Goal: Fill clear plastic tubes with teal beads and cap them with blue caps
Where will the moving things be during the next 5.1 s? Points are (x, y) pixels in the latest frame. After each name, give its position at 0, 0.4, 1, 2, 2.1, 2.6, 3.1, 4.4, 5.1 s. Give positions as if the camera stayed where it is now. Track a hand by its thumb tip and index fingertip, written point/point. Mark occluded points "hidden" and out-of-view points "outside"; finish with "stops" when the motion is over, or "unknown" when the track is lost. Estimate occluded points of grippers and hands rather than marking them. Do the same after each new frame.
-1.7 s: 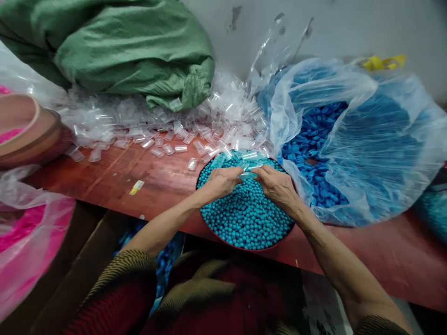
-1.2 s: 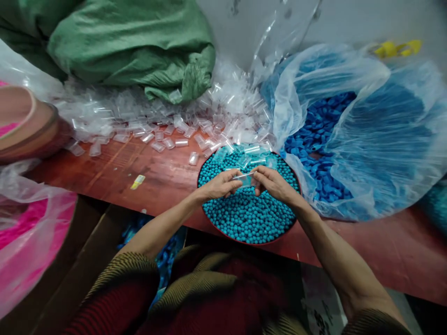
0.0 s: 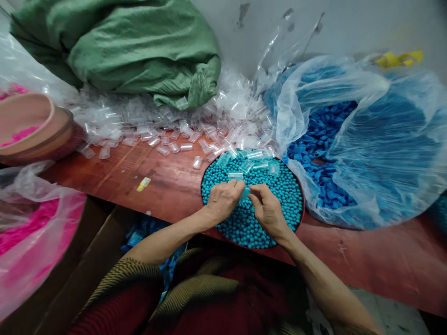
bunch of clear plastic tubes: (244, 195) (240, 199) (234, 194) (248, 196) (248, 196) (250, 195) (252, 192) (242, 183) (247, 189)
left hand: (239, 193)/(238, 191) (234, 192)/(231, 191) (231, 204)/(237, 188) (249, 209)/(250, 184) (250, 208)/(251, 183) (249, 206)/(250, 186) (244, 202)/(250, 193) (242, 195)/(244, 174) (246, 201)/(251, 180)
right hand: (252, 196)/(250, 191) (253, 198)/(245, 191) (230, 177)/(227, 171) (257, 191)/(248, 187) (252, 198)/(243, 189) (257, 202)/(256, 204) (261, 191)/(261, 194) (249, 185)/(242, 177) (274, 168)/(273, 164)

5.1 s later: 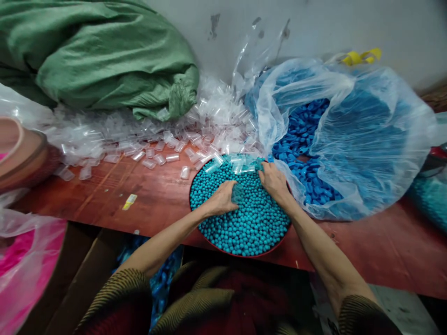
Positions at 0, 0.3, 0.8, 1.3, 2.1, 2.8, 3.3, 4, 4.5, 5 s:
bunch of clear plastic tubes: (237, 195) (239, 193) (239, 196) (219, 208) (226, 197) (226, 192) (230, 191) (225, 199) stops
left hand: (237, 207)/(240, 185) (232, 207)/(240, 190) (235, 207)/(239, 179) (210, 217)/(217, 192) (226, 209)/(226, 184) (243, 202)/(246, 185) (237, 206)/(234, 179) (225, 204)/(227, 192) (226, 204)/(229, 197) (228, 203)/(231, 197)
right hand: (261, 170)/(261, 166) (252, 182)/(246, 178) (243, 186)/(235, 182) (230, 236)/(225, 232) (257, 171)/(254, 176) (245, 173)/(238, 173) (243, 176)/(238, 175) (301, 164)/(302, 167) (279, 151)/(276, 155) (266, 172)/(256, 169)

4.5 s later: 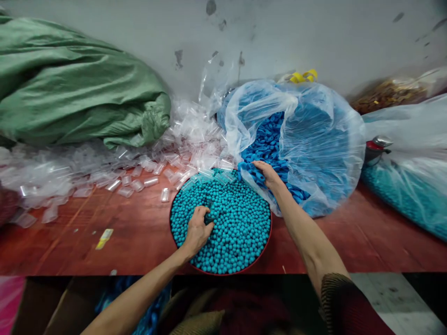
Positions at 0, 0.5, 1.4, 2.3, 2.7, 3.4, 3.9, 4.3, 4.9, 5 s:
clear tube of teal beads: hidden hidden (207, 218) (208, 222) (207, 220) (207, 223) (208, 226) (208, 233) stops
blue plastic cap: hidden hidden hidden hidden (212, 213) (216, 214) (210, 220) (208, 228) (210, 229) (211, 230)
left hand: (209, 221)/(211, 213) (211, 220)/(213, 213) (214, 222)/(214, 214) (217, 222)/(217, 214) (214, 221)/(214, 216) (216, 221)/(216, 213) (219, 226)/(218, 207) (217, 229)/(217, 217) (218, 234)/(219, 209) (219, 235)/(221, 213)
right hand: (251, 162)/(250, 165) (242, 183)/(233, 182) (245, 209)/(240, 201) (238, 218)/(232, 212) (225, 213)/(219, 205) (225, 213)/(224, 211) (223, 216)/(220, 219) (225, 231)/(219, 227) (212, 247)/(217, 208) (212, 247)/(217, 208)

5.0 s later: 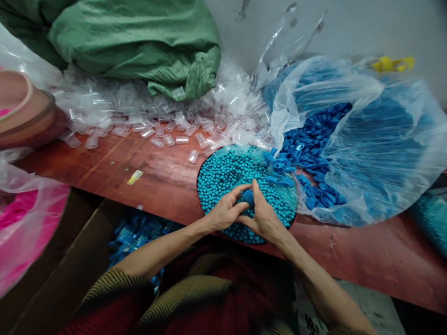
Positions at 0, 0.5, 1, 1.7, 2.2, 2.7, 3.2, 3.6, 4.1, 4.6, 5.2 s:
clear tube of teal beads: (245, 201) (236, 201) (171, 187) (173, 180) stops
blue plastic cap: (248, 196) (235, 195) (175, 183) (173, 174) stops
clear tube of teal beads: hidden hidden hidden (238, 187) (238, 183) (242, 187) (243, 187) (243, 192) (243, 196) (245, 196) (227, 189)
blue plastic cap: hidden hidden hidden (248, 187) (245, 181) (245, 183) (247, 183) (246, 188) (246, 193) (246, 191) (230, 184)
left hand: (248, 205)/(253, 187) (241, 199)/(243, 196) (175, 186)/(175, 175) (241, 192)/(241, 186) (240, 186)/(240, 183) (246, 190)/(246, 177) (247, 191)/(249, 175) (249, 197)/(249, 182) (245, 200)/(248, 189) (247, 198)/(249, 184) (230, 189)/(231, 182)
right hand: (234, 215)/(254, 179) (223, 212)/(234, 182) (274, 184)/(277, 185) (254, 191)/(249, 183) (251, 186)/(246, 181) (251, 186)/(248, 188) (253, 187)/(250, 188) (251, 192)/(248, 194) (256, 192)/(255, 177) (231, 208)/(247, 180) (230, 206)/(236, 182)

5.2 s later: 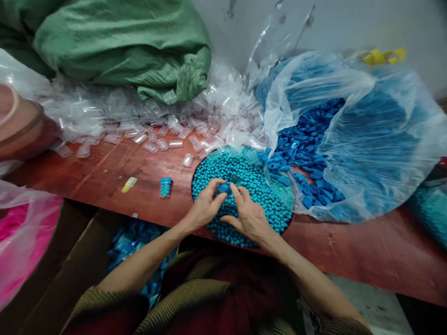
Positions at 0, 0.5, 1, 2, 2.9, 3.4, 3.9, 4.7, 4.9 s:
clear tube of teal beads: (221, 194) (166, 194) stops
blue plastic cap: (224, 188) (172, 187) stops
clear tube of teal beads: hidden hidden (235, 185) (238, 188) (242, 194) (241, 196) (239, 198) stops
blue plastic cap: hidden (282, 177) (246, 183) (249, 185) (245, 191) (244, 191) (239, 192) stops
left hand: (224, 193)/(226, 185) (212, 186)/(215, 182) (239, 189)/(239, 183) (240, 188)/(239, 185) (247, 199)/(247, 183) (245, 195)/(247, 184) (243, 197)/(244, 190) (246, 200)/(248, 183) (246, 197)/(246, 191)
right hand: (226, 210)/(231, 185) (279, 180)/(282, 172) (272, 192)/(252, 184) (252, 192)/(249, 182) (249, 187)/(244, 189) (247, 187)/(240, 187) (244, 200)/(239, 198) (232, 211)/(243, 179) (231, 214)/(241, 184)

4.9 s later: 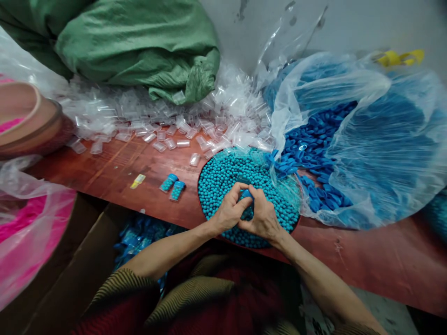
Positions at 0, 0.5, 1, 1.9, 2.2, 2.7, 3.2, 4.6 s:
clear tube of teal beads: (246, 200) (222, 197) (172, 193) stops
blue plastic cap: (247, 194) (224, 191) (178, 195) stops
clear tube of teal beads: hidden hidden hidden (236, 176) (232, 178) (239, 184) (245, 187) (241, 188)
blue plastic cap: hidden hidden hidden hidden hidden (256, 184) (249, 186) (245, 186)
left hand: (252, 197)/(252, 191) (226, 194)/(228, 189) (208, 179)/(212, 174) (233, 186)/(238, 170) (228, 184)/(234, 173) (237, 191)/(241, 174) (245, 188)/(247, 181) (247, 189)/(247, 185)
right hand: (237, 213)/(248, 184) (225, 216)/(228, 187) (281, 173)/(277, 171) (244, 185)/(239, 179) (267, 179)/(265, 180) (252, 188)/(253, 187) (247, 194)/(244, 194) (252, 194)/(244, 180)

